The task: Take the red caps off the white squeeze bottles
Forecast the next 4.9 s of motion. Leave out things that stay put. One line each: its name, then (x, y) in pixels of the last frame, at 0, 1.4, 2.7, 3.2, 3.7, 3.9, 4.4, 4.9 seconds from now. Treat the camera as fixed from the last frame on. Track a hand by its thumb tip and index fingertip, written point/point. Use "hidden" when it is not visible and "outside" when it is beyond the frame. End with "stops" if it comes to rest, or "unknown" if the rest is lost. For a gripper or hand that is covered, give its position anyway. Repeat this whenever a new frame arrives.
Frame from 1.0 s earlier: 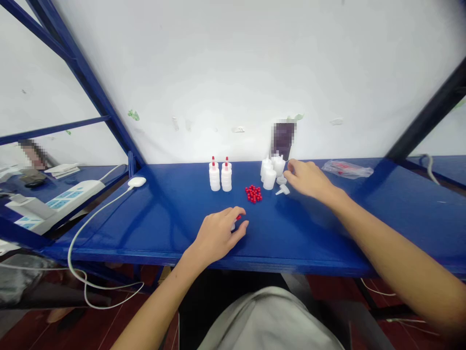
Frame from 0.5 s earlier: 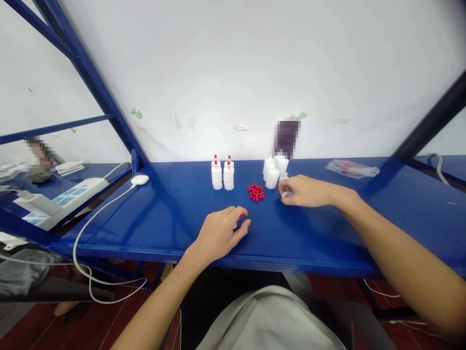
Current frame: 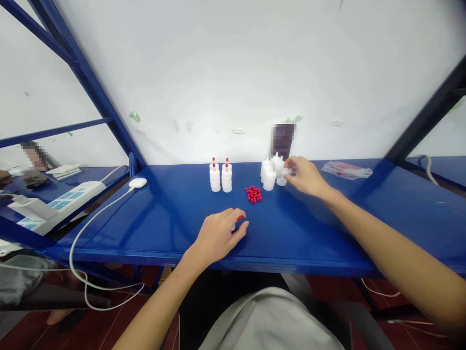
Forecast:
white nozzle bottle top: (285, 172) (280, 179) stops
right hand: (287, 176)/(286, 169) (274, 170)/(282, 152) (287, 155)/(281, 157) (290, 164)/(286, 164) (289, 174)/(285, 168) (288, 183)/(282, 171) (285, 176)/(278, 166) unknown

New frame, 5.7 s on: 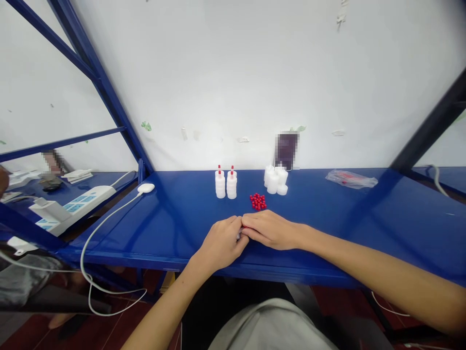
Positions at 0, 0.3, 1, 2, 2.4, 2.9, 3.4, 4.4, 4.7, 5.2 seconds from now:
white nozzle bottle top: (240, 234) (243, 229) (241, 226) (286, 172) (282, 180) (283, 185) (283, 185) (283, 185) (283, 185) hidden
white nozzle bottle top: hidden hidden hidden hidden (234, 236) (235, 231) (238, 231) (243, 231) (244, 231) (256, 200)
small red cap: hidden hidden hidden (239, 234) (237, 231) (239, 229) (241, 227) (259, 211) (263, 208) hidden
left hand: (242, 231)/(242, 236) (241, 231)/(248, 230) (241, 230)/(241, 233) (251, 231)/(248, 235) (243, 230)/(237, 242) (235, 235)/(239, 231) (241, 232)/(244, 226) (248, 231)/(247, 229) (250, 232)/(248, 230) (248, 228)/(247, 211)
right hand: (242, 231)/(248, 236) (251, 220)/(264, 225) (250, 222)/(259, 224) (290, 170)/(291, 176) (286, 175)/(287, 180) (246, 230)/(247, 227) (243, 233)/(241, 231) (268, 211)/(277, 215) (266, 211)/(270, 214) (263, 196)/(268, 207)

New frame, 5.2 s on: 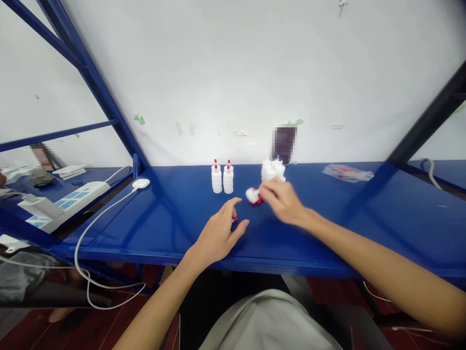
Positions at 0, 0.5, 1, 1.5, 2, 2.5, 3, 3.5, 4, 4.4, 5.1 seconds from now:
white nozzle bottle top: (253, 194) (281, 173) (281, 173) (280, 174) (281, 177) (281, 177) (281, 177) hidden hidden hidden hidden
white nozzle bottle top: hidden (233, 220) (233, 220) (237, 221) (238, 220) (240, 223) (240, 224) (274, 173) (281, 171) stops
white nozzle bottle top: (228, 176) (228, 176) (228, 176) (228, 176) (228, 176) (228, 176) (228, 176) (228, 176) (228, 176) (228, 176) (232, 211)
small red cap: (235, 220) (241, 212) (240, 213) (243, 213) (245, 211) (253, 205) (260, 201) hidden hidden hidden hidden
small red cap: (228, 167) (228, 167) (228, 167) (228, 167) (228, 167) (228, 167) (228, 167) (228, 167) (228, 167) (228, 167) (237, 201)
left hand: (245, 222)/(243, 205) (240, 216)/(245, 214) (238, 220)/(238, 217) (245, 222)/(243, 219) (245, 223)/(242, 224) (244, 225)/(249, 219) (246, 226)/(250, 219) (247, 224)/(248, 207) (240, 217)/(240, 221) (242, 220)/(231, 237) (239, 215)/(239, 205)
right hand: (259, 190)/(264, 201) (287, 168)/(288, 176) (284, 169)/(287, 178) (281, 170)/(287, 180) (248, 212)/(253, 213) (254, 203)/(267, 210) (261, 205)/(268, 207) (273, 176)/(280, 188) (284, 164)/(288, 173) (242, 176)/(242, 173) (236, 205)/(235, 209)

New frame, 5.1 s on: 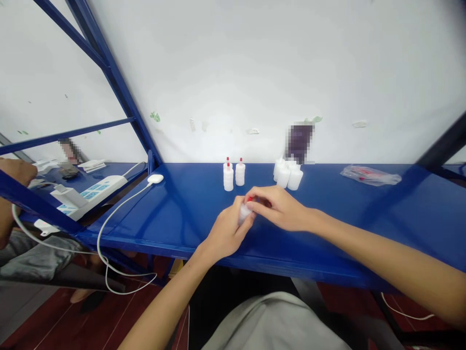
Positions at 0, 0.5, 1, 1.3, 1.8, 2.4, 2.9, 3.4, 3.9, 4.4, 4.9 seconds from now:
white nozzle bottle top: (245, 209) (258, 220) (252, 220) (254, 219) (255, 220) (268, 210) (282, 189) stops
small red cap: (250, 199) hidden hidden hidden (276, 202) hidden hidden hidden hidden hidden hidden
small red cap: hidden hidden hidden hidden hidden (259, 218) (258, 214) (260, 219) (266, 207) (271, 197) (276, 188)
left hand: (252, 214)/(252, 203) (260, 223)/(260, 217) (257, 224)/(253, 223) (259, 224)/(257, 220) (260, 224)/(257, 218) (266, 227)/(262, 205) (260, 222)/(256, 219) (258, 226)/(255, 228) (258, 225)/(252, 230) stops
right hand: (250, 204)/(248, 207) (263, 205)/(278, 218) (288, 184)/(291, 194) (278, 196)/(287, 207) (280, 205)/(281, 206) (275, 203)/(280, 213) (286, 188)/(290, 196) (266, 228)/(261, 224) (262, 225)/(265, 225) (267, 216)/(270, 217) (283, 193)/(273, 190)

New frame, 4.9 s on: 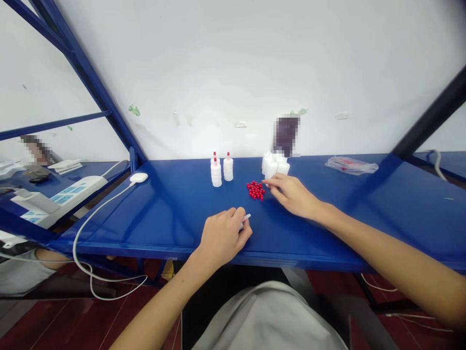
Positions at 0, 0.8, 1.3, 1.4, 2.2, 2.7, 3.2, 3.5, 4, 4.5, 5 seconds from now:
white nozzle bottle top: (244, 221) (244, 220) (248, 207) (258, 189) (272, 175) stops
small red cap: (264, 182) (263, 193) hidden hidden hidden hidden hidden hidden hidden hidden hidden
small red cap: hidden hidden (242, 214) (242, 213) (245, 214) (246, 215) (245, 216) (245, 215) (245, 216) (246, 213) (251, 204)
left hand: (244, 219)/(240, 225) (245, 219)/(241, 225) (250, 218)/(246, 200) (250, 218)/(244, 196) (244, 218)/(244, 221) (245, 218)/(245, 221) (245, 218)/(245, 222) (245, 218)/(245, 222) (245, 218)/(245, 222) (245, 219)/(243, 223) (246, 222)/(244, 226)
right hand: (271, 186)/(261, 184) (268, 194)/(264, 194) (258, 199)/(259, 204) (267, 183)/(267, 188) (279, 172)/(279, 172) (274, 172)/(273, 172) (272, 175)/(271, 170) (268, 178)/(264, 169) (271, 179)/(266, 172) (254, 220)/(249, 216) (249, 220)/(253, 220)

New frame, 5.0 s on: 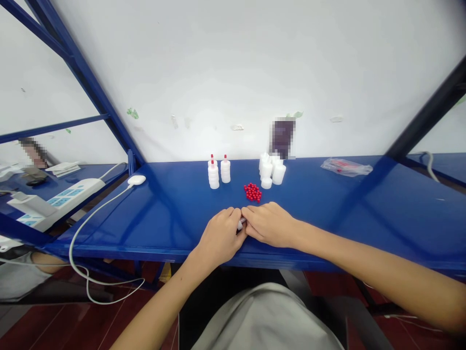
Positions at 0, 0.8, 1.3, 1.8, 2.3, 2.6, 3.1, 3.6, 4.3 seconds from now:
white nozzle bottle top: (241, 224) (239, 224) (240, 223) (262, 181) (266, 174) (266, 175) stops
white nozzle bottle top: hidden hidden hidden hidden hidden (233, 218) (238, 221) stops
small red cap: (247, 206) (254, 193) (253, 201) hidden hidden hidden hidden hidden hidden
left hand: (243, 224)/(241, 228) (242, 222)/(240, 227) (244, 223)/(242, 222) (248, 219)/(240, 200) (232, 214)/(235, 220) (241, 213)/(240, 223) (243, 220)/(242, 225) (245, 224)/(243, 226) (241, 221)/(240, 227)
right hand: (245, 222)/(249, 221) (257, 196)/(254, 196) (253, 207)/(254, 206) (268, 180)/(268, 182) (274, 173)/(270, 171) (273, 172)/(270, 171) (249, 221)/(254, 225) (247, 221)/(251, 221) (265, 186)/(262, 192)

